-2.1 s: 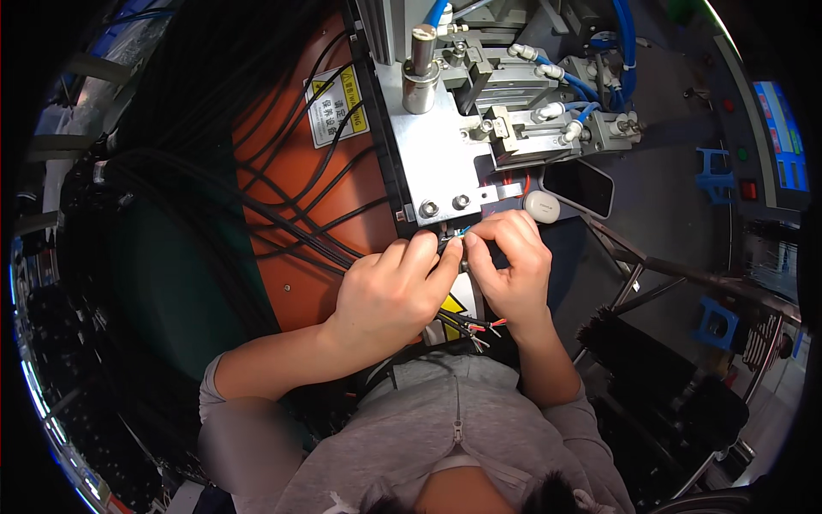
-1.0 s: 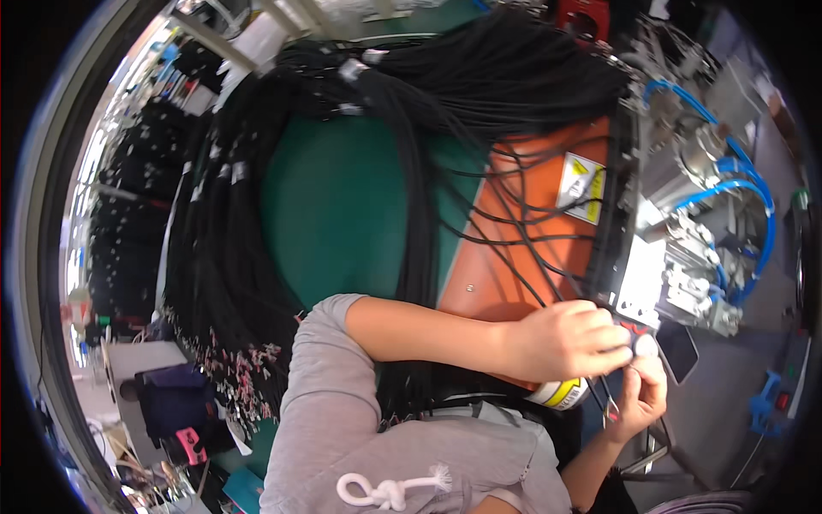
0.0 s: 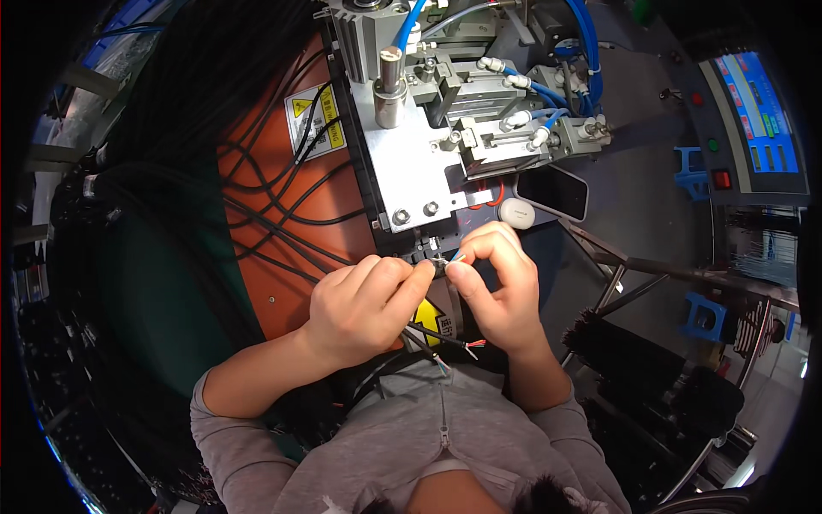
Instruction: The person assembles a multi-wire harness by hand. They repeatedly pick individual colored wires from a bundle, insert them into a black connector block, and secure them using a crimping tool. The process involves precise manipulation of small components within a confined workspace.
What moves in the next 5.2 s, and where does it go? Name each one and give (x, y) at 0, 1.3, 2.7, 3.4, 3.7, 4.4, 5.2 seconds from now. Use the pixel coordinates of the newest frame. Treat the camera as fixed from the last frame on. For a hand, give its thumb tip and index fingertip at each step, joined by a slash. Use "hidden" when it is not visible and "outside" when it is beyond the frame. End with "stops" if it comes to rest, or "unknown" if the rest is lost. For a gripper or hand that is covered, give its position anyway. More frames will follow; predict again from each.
small bunch of black cables: (306, 252) (303, 253) (301, 256) (293, 262) (298, 270) (295, 267) (288, 274)
left hand: (409, 287)/(424, 261) (409, 265)/(420, 246) (436, 300)/(435, 276) (410, 281)/(421, 263) (412, 295)/(438, 266) (409, 272)/(427, 249) (421, 290)/(425, 269)
right hand: (447, 269)/(460, 261) (448, 233)/(447, 239) (452, 297)/(469, 257) (441, 259)/(458, 254) (458, 255)/(461, 252) (442, 241)/(446, 247) (445, 284)/(459, 270)

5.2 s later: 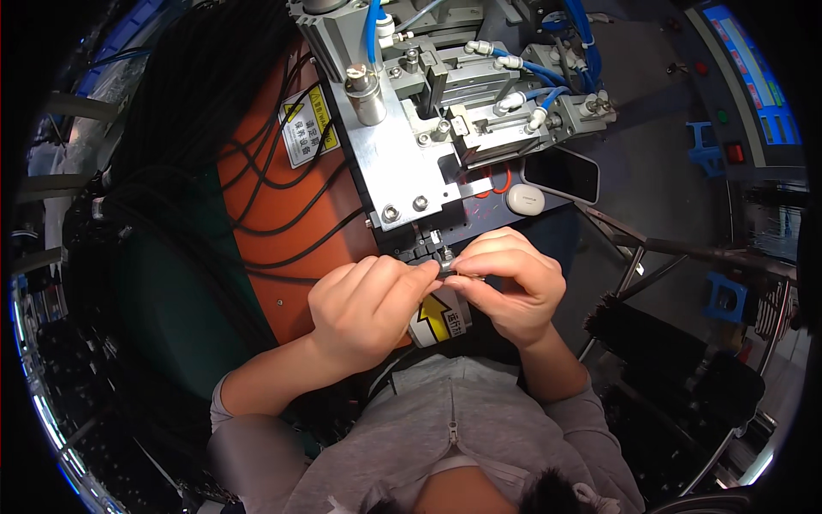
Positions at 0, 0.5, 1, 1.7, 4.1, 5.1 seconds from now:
small bunch of black cables: (289, 279) (292, 282) (292, 288) (299, 303) hidden hidden
thick bundle of black cables with colored wire ends: (216, 283) (216, 283) (216, 283) (216, 283) (216, 360) (245, 276)
left hand: (424, 285)/(425, 264) (429, 280)/(426, 263) (417, 282)/(428, 263) (411, 270)/(433, 243) (177, 289)/(177, 261) (407, 296)/(429, 279)
right hand: (446, 279)/(458, 264) (439, 260)/(450, 247) (443, 255)/(459, 250) (452, 234)/(455, 237) unknown

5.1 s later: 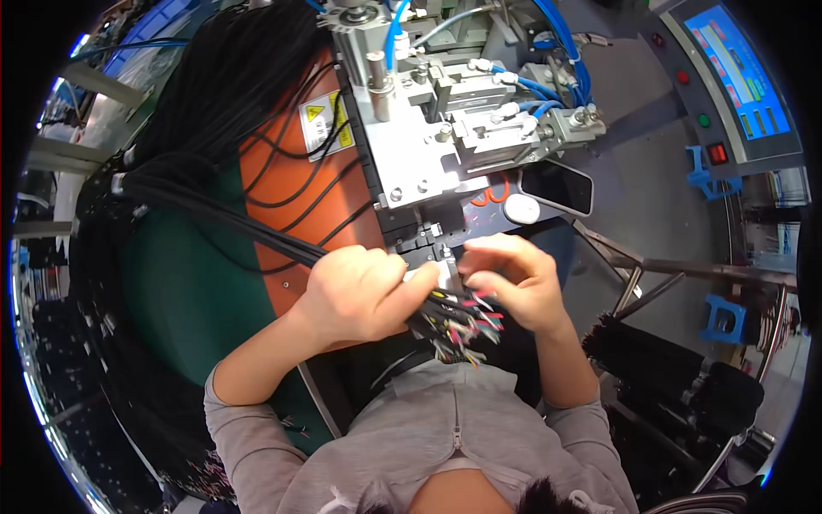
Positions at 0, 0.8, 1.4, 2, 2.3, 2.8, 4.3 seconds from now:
thick bundle of black cables with colored wire ends: (263, 234) (277, 220) (272, 227) (281, 235) (277, 240) (277, 242) (273, 230)
single black cable with colored wire ends: hidden (455, 267) (431, 257) (438, 254) (423, 237) (418, 236) (333, 234)
left hand: (407, 282)/(428, 265) (419, 283)/(421, 261) (423, 276)/(419, 252) (409, 272)/(424, 251) (411, 273)/(431, 244) (401, 257)/(434, 234) (419, 272)/(439, 245)
right hand: (470, 277)/(463, 246) (461, 281)/(467, 271) (434, 264)/(440, 245) (459, 256)/(469, 255) (453, 232)/(457, 230) (450, 230)/(455, 231) (459, 271)/(465, 255)

